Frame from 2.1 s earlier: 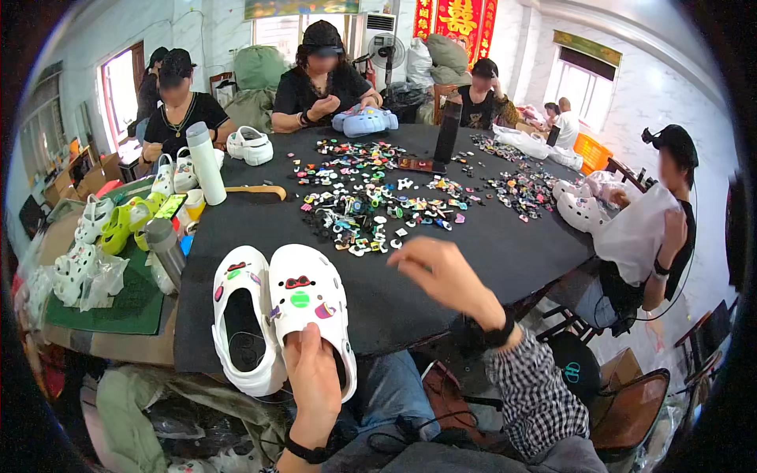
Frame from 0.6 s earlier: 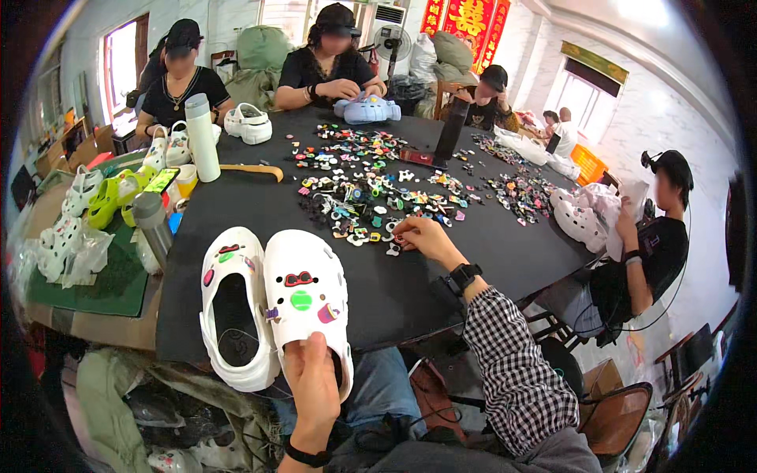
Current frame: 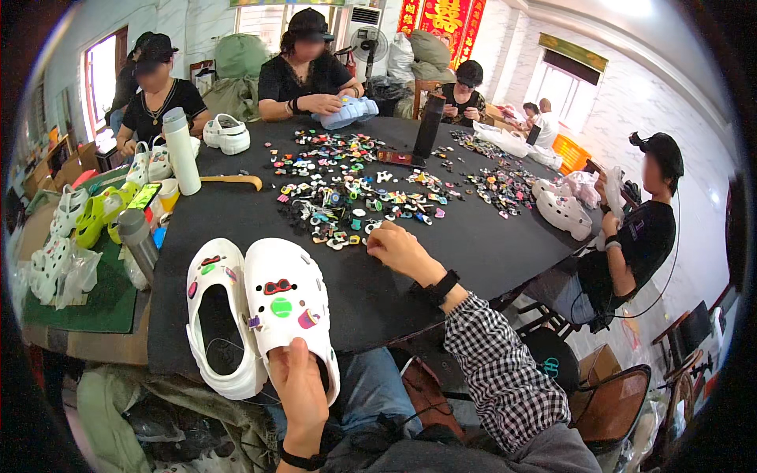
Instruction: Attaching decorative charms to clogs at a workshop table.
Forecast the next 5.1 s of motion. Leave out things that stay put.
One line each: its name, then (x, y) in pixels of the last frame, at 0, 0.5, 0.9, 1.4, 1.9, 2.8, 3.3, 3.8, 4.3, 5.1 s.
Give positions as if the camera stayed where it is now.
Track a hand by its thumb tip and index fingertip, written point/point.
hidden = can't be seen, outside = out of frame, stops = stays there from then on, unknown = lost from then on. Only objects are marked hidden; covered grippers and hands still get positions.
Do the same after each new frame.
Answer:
pale pink charm: hidden (369, 257) (418, 219) (434, 221) (449, 223) stops
right hand: (371, 252)/(372, 244) (371, 244)/(370, 247) (421, 211)/(418, 206) (455, 216)/(457, 211) (402, 244)/(401, 235) (397, 228)/(402, 233) (402, 251)/(402, 248) (396, 236)/(397, 235) (385, 245)/(383, 237) (422, 220)/(423, 221)

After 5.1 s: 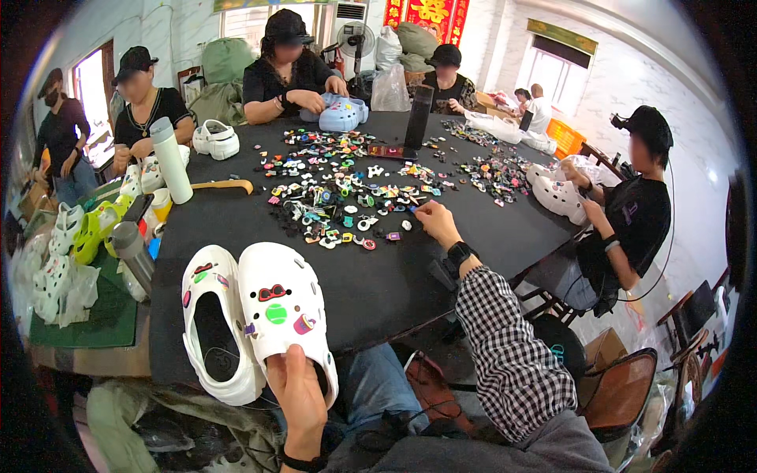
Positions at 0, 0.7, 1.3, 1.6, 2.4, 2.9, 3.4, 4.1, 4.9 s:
white clog with purple cup charm: (285, 319) (286, 319) (286, 319) (285, 319) (292, 330) (300, 333) stops
small white charm: hidden hidden (422, 217) (422, 206) (314, 322) (321, 333) (318, 336) (312, 335) (307, 341)
left hand: (291, 348)/(275, 322) (296, 348)/(282, 324) (294, 348)/(281, 326) (302, 347)/(291, 325) (312, 363)/(301, 344) (325, 373)/(308, 349) (335, 377)/(317, 352) (331, 370)/(319, 349) (322, 370)/(314, 353)
right hand: (414, 212)/(414, 213) (414, 213)/(422, 212) (421, 208)/(421, 219) (428, 196)/(424, 207) (315, 327)/(314, 319) (324, 338)/(323, 326) (324, 342)/(326, 327) (319, 346)/(291, 252) (308, 343)/(290, 259)

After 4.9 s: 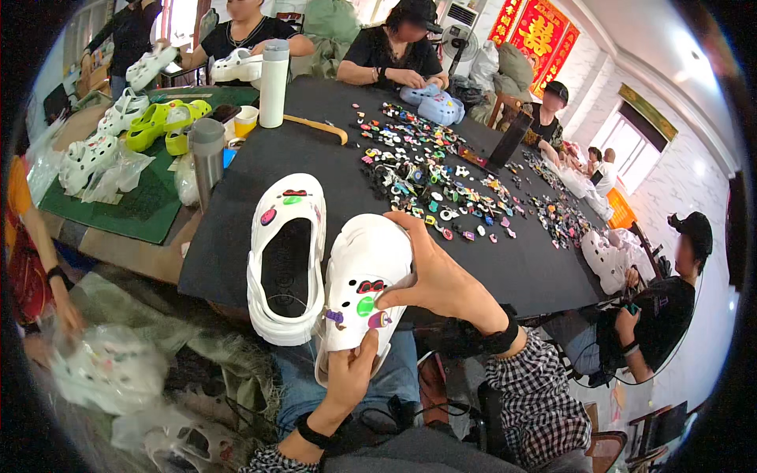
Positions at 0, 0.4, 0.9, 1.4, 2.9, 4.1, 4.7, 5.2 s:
white clog with purple cup charm: (364, 293) (364, 294) (364, 296) (370, 293) (419, 259) stops
white clog with round pink charm: (287, 260) (287, 260) (287, 260) (287, 260) (295, 247) (287, 247) stops
left hand: (373, 334)/(370, 315) (376, 335)/(371, 314) (373, 333)/(369, 315) (376, 339)/(370, 314) (293, 278)/(284, 225) (294, 285)/(309, 263) (291, 291)/(302, 265) (301, 299)/(300, 269)
right hand: (380, 303)/(393, 217) (379, 304)/(398, 219) (375, 302)/(397, 218) (377, 301)/(401, 224) (470, 211)/(463, 209) (445, 217)/(442, 221) (460, 211)/(456, 212) (446, 207)/(437, 201)

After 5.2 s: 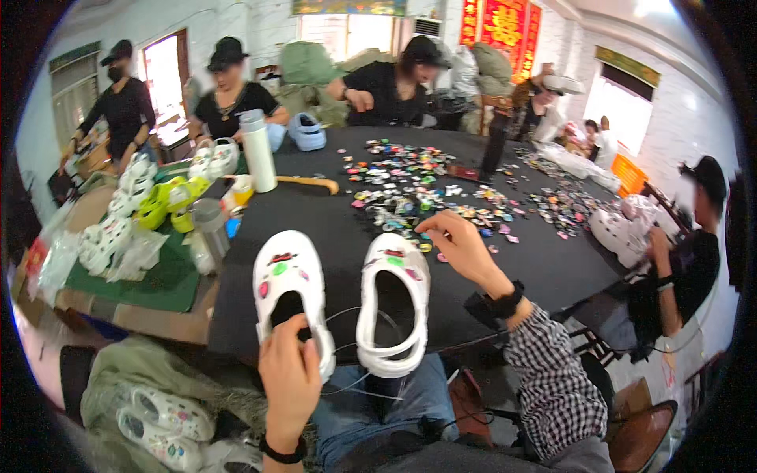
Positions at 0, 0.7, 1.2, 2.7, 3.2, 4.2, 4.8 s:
white clog with round pink charm: (292, 302) (284, 312) (277, 316) (312, 321) (308, 321) (314, 326) (311, 328)
white rounded charm: hidden hidden hidden hidden hidden (349, 279) (324, 299)
left hand: (308, 346)/(301, 321) (320, 377)/(292, 339) (272, 348)/(279, 312) (311, 353)/(314, 329) (313, 360)/(306, 333) (333, 352)/(332, 339) (332, 350)/(334, 333)
right hand: (429, 236)/(420, 233) (341, 357)/(312, 341) (350, 350)/(327, 340) (348, 359)/(320, 337) (362, 361)/(325, 343) (355, 288)/(348, 272) (330, 303)/(327, 290)

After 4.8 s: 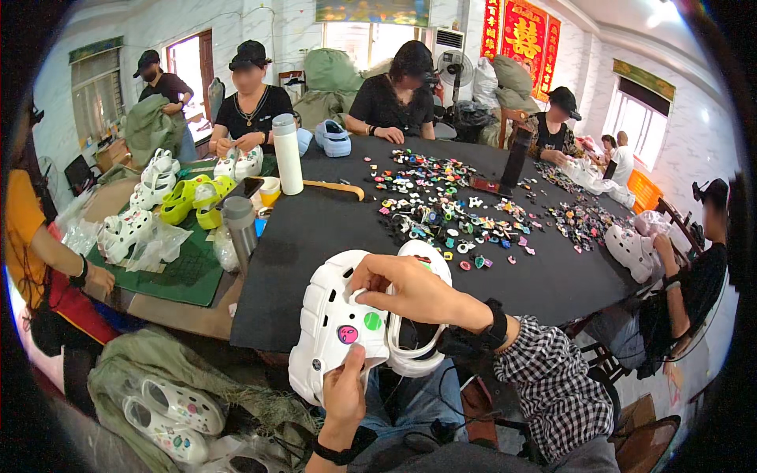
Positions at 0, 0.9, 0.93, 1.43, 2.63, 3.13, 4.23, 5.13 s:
white clog with purple cup charm: (420, 331) (420, 331) (420, 331) (420, 331) (420, 331) (420, 331) (420, 331) (419, 308)
white clog with round pink charm: (337, 325) (339, 328) (341, 328) (343, 328) (331, 341) (333, 341) (328, 341) (320, 327)
white rounded charm: (357, 296) (359, 320) (360, 319) (364, 322) hidden hidden hidden (307, 329)
left hand: (358, 347)/(360, 331) (364, 349)/(368, 338) (365, 350)/(370, 339) (373, 351)/(375, 339) (342, 359)/(354, 362) (345, 361)/(350, 354) (341, 361)/(345, 352) (317, 358)/(330, 338)
right hand: (363, 300)/(361, 288) (362, 316)/(366, 307) (364, 318)/(367, 309) (367, 321)/(371, 309) (341, 330)/(309, 283) (348, 330)/(314, 282) (341, 328)/(307, 280) (408, 387)/(398, 373)

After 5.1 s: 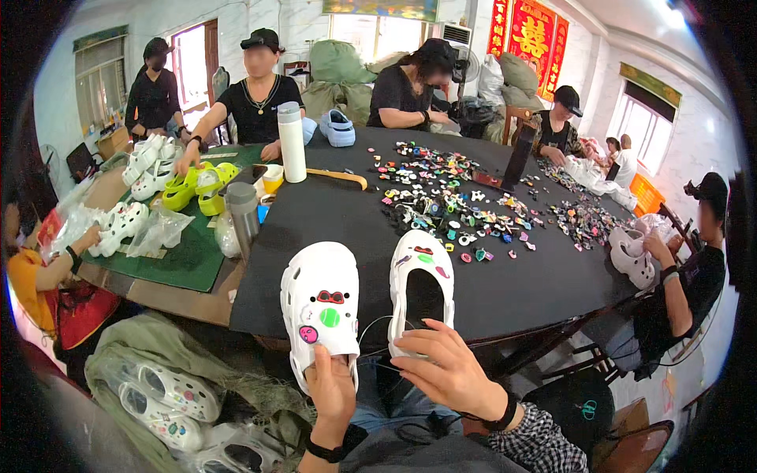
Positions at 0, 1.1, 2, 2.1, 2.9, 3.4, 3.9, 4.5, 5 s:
white clog with round pink charm: (321, 312) (317, 305) (348, 280) (346, 283) (349, 291) stops
white rounded charm: (307, 315) (293, 294) (327, 259) (324, 262) (333, 264) (336, 273) (338, 263) (342, 260) hidden
left hand: (316, 344)/(330, 324) (297, 349)/(308, 339) (330, 302)/(342, 293) (333, 310)/(341, 296) (382, 341)/(362, 304) (391, 343)/(370, 307) (374, 347)/(365, 310) (361, 393)/(309, 363) (424, 372)/(358, 352)
right hand: (407, 375)/(398, 361) (400, 362)/(389, 346) (402, 394)/(395, 380) (399, 394)/(391, 379) (410, 379)/(417, 349) (408, 384)/(414, 371) (389, 368)/(399, 348) (401, 344)/(409, 339) (406, 367)/(387, 350)

